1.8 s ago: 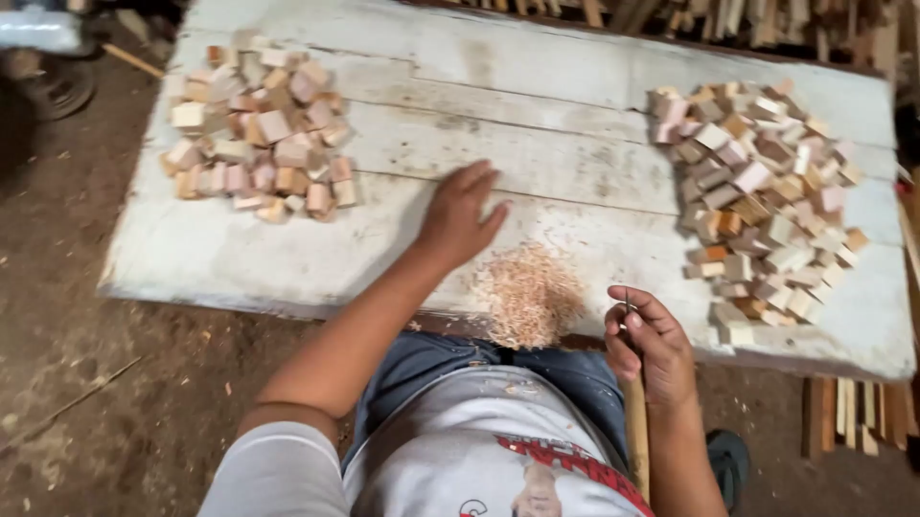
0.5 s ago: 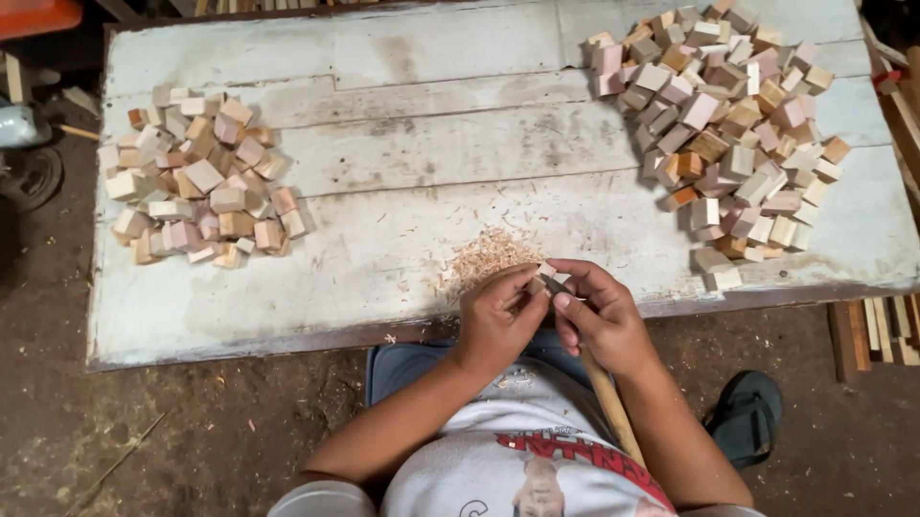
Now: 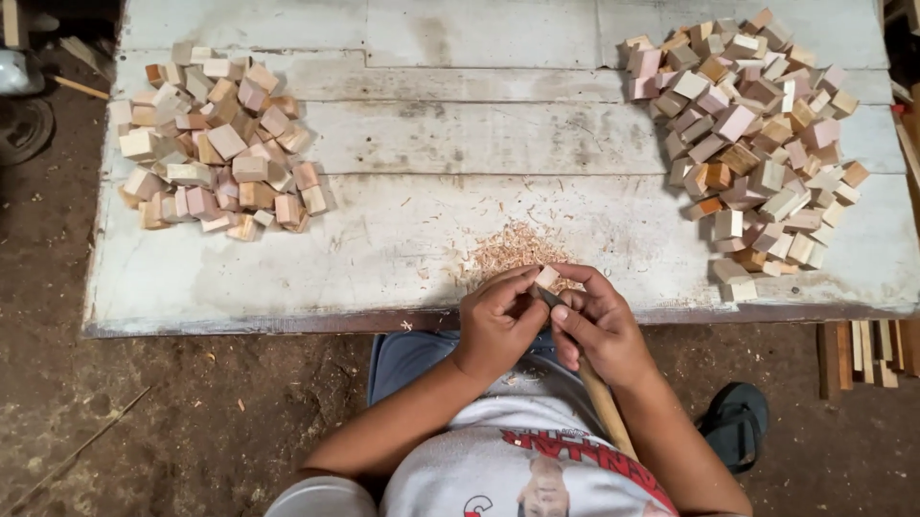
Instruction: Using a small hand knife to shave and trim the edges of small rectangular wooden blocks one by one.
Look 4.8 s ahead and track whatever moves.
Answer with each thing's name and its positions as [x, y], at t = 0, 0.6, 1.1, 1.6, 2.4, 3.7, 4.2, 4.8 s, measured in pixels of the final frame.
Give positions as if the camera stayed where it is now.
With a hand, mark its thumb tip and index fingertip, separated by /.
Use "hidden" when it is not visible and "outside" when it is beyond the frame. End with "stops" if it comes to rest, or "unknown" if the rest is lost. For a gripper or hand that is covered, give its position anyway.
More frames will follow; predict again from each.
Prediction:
small knife with long wooden handle: [594, 385] [617, 383] [585, 395] [586, 395] [581, 396] [584, 398] [582, 400] [591, 390]
small tan wooden block: [545, 280] [537, 293] [523, 295] [520, 305] [525, 297] [509, 299] [513, 313] [501, 288]
left hand: [541, 293]/[537, 275] [544, 304]/[531, 286] [535, 308]/[524, 281] [528, 323]/[518, 296] [529, 318]/[517, 277] [527, 314]/[520, 283] [518, 331]/[512, 300] [509, 309]/[484, 256]
right hand: [558, 312]/[552, 270] [590, 294]/[576, 268] [547, 330]/[535, 286] [552, 324]/[537, 300] [544, 327]/[532, 277] [545, 330]/[532, 284] [541, 332]/[525, 305] [559, 317]/[544, 285]

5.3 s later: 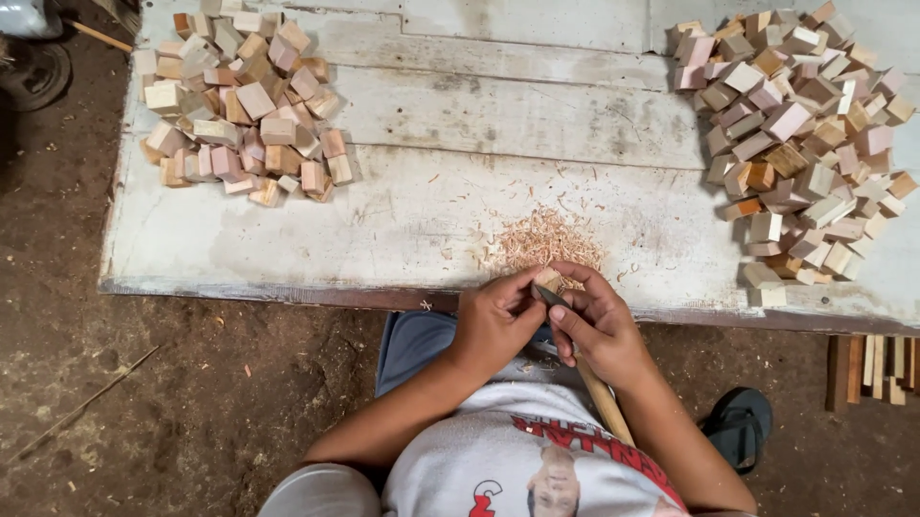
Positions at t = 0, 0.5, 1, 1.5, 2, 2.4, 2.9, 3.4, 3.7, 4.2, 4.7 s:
small knife with long wooden handle: [595, 388] [605, 381] [614, 387] [594, 397] [600, 399] [601, 393] [598, 392] [589, 401] [594, 394] [608, 387] [595, 396]
small tan wooden block: [546, 280] [539, 288] [528, 288] [532, 290] [540, 292] [536, 291] [531, 290] [532, 292] [536, 299] [539, 302] [533, 289]
left hand: [541, 307]/[543, 268] [551, 303]/[540, 272] [531, 293]/[536, 267] [533, 304]/[527, 281] [539, 307]/[533, 281] [540, 305]/[534, 281] [541, 311]/[531, 276] [533, 309]/[528, 275] [538, 315]/[534, 283] [538, 315]/[546, 288] [530, 298]/[536, 272]
right hand: [557, 313]/[552, 268] [568, 302]/[555, 273] [589, 315]/[575, 273] [556, 328]/[544, 290] [561, 324]/[546, 288] [563, 317]/[548, 290] [563, 319]/[548, 285] [545, 330]/[535, 282] [560, 317]/[545, 289] [582, 303]/[571, 277] [555, 320]/[543, 281]

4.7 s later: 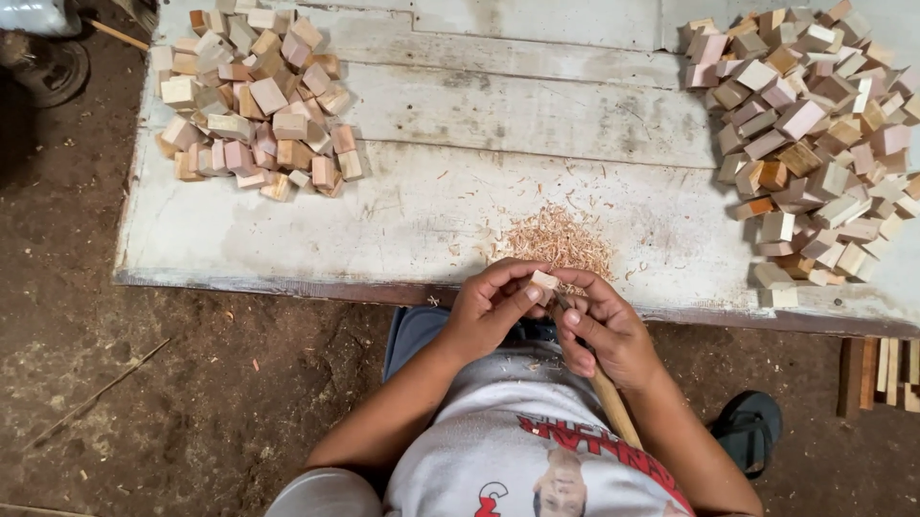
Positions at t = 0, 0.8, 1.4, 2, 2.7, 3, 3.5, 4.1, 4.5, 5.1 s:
small knife with long wooden handle: [605, 391] [614, 385] [610, 388] [606, 393] [596, 378] [539, 304] [413, 203] [624, 306] [741, 412] [709, 400]
small tan wooden block: [543, 283] [538, 280] [549, 282] [551, 284] [538, 292] [442, 244] [233, 101] [230, 108] stops
small pink wooden block: [802, 119] [802, 119] [802, 119] [802, 119] [802, 119] [802, 119] [802, 119] [802, 119] [750, 141] [668, 176]
left hand: [540, 291]/[547, 266] [545, 298]/[543, 266] [543, 295]/[546, 263] [543, 295]/[546, 270] [532, 301]/[535, 272] [438, 254]/[429, 225] [250, 106]/[226, 87] [521, 146]/[514, 103] [811, 154]/[833, 95] [683, 178]/[673, 166]
right hand: [566, 314]/[554, 275] [581, 305]/[564, 267] [575, 309]/[561, 262] [568, 318]/[554, 271] [560, 303]/[548, 277] [484, 220]/[467, 193] [260, 81]/[253, 36] [587, 181]/[580, 147] [758, 332]/[745, 296] [714, 312]/[698, 281]

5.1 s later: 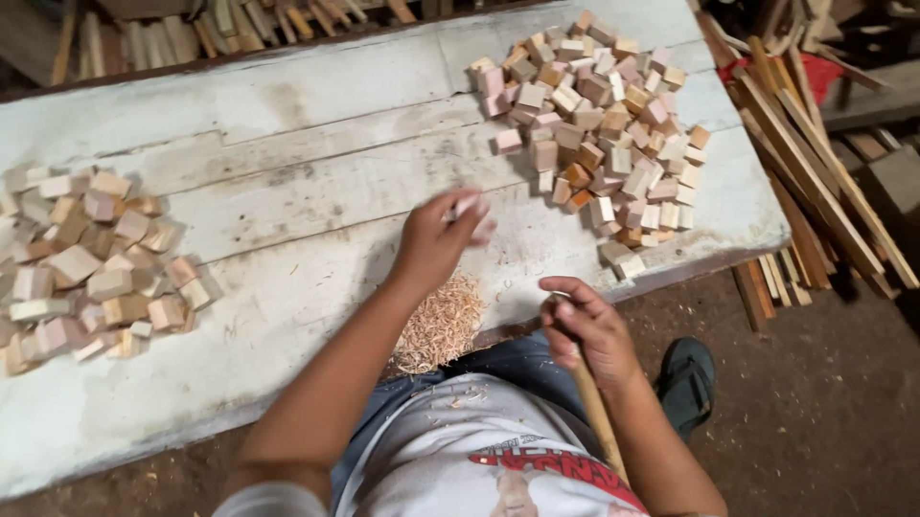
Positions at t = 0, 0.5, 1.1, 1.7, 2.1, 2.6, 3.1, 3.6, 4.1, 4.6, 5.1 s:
small knife with long wooden handle: [588, 388] [509, 402] [500, 407] [504, 409] [499, 408] [504, 404] [496, 412] [486, 424] [497, 415] [496, 414] [487, 422]
small pink wooden block: [466, 210] [426, 317] [424, 320] [419, 327] [417, 326] [413, 330] [401, 338] [406, 343] [408, 344] [397, 337] [410, 338]
left hand: [483, 206]/[479, 194] [433, 333]/[416, 286] [432, 342]/[421, 300] [434, 348]/[419, 308] [427, 347]/[417, 311] [425, 345]/[413, 311] [421, 349]/[408, 319] stops
right hand: [563, 307]/[546, 282] [451, 340]/[434, 307] [446, 344]/[432, 310] [454, 347]/[436, 316] [446, 348]/[429, 320] [452, 339]/[434, 319] [453, 352]/[432, 315] [436, 366]/[414, 333] [445, 352]/[425, 333] [448, 351]/[428, 326] [434, 365]/[414, 323]

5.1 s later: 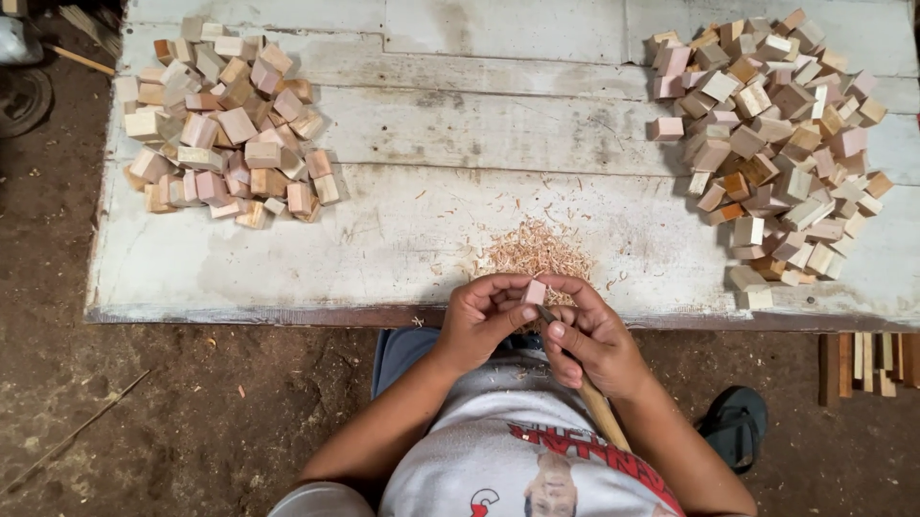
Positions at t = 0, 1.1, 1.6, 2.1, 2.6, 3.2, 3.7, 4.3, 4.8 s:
small pink wooden block: [535, 293] [533, 300] [522, 292] [524, 296] [538, 317] [510, 289] [520, 290] [523, 301] [524, 300]
left hand: [535, 310]/[531, 280] [534, 312]/[533, 283] [530, 306]/[529, 277] [530, 312]/[525, 290] [543, 333]/[542, 303] [519, 298]/[513, 273] [525, 303]/[516, 276] [532, 317]/[523, 290] [531, 319]/[523, 290]
right hand: [551, 326]/[539, 280] [559, 313]/[544, 290] [558, 317]/[544, 276] [552, 315]/[536, 288] [565, 301]/[550, 279] [549, 322]/[531, 280] [537, 326]/[526, 284] [574, 314]/[558, 278] [546, 331]/[531, 291]

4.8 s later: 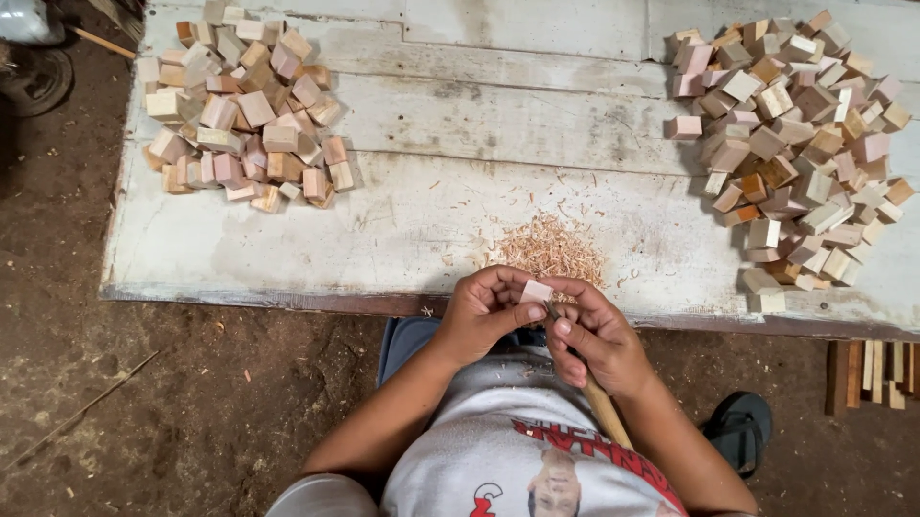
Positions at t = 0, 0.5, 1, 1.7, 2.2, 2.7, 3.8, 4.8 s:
small knife with long wooden handle: [597, 398] [602, 399] [601, 392] [601, 391] [596, 399] [595, 401] [602, 396] [634, 392]
small pink wooden block: [536, 293] [537, 294] [536, 296] [536, 286] [537, 291] [536, 292] [537, 298] [500, 275]
left hand: [543, 312]/[535, 282] [541, 312]/[534, 283] [537, 311]/[532, 284] [540, 302]/[540, 273] [536, 312]/[534, 278] [533, 310]/[532, 280] [532, 316]/[534, 285] [488, 277]/[503, 253]
right hand: [558, 324]/[544, 283] [565, 320]/[544, 284] [564, 313]/[550, 291] [564, 310]/[550, 281] [555, 324]/[542, 278] [554, 326]/[542, 283] [561, 314]/[546, 289] [621, 298]/[611, 268]

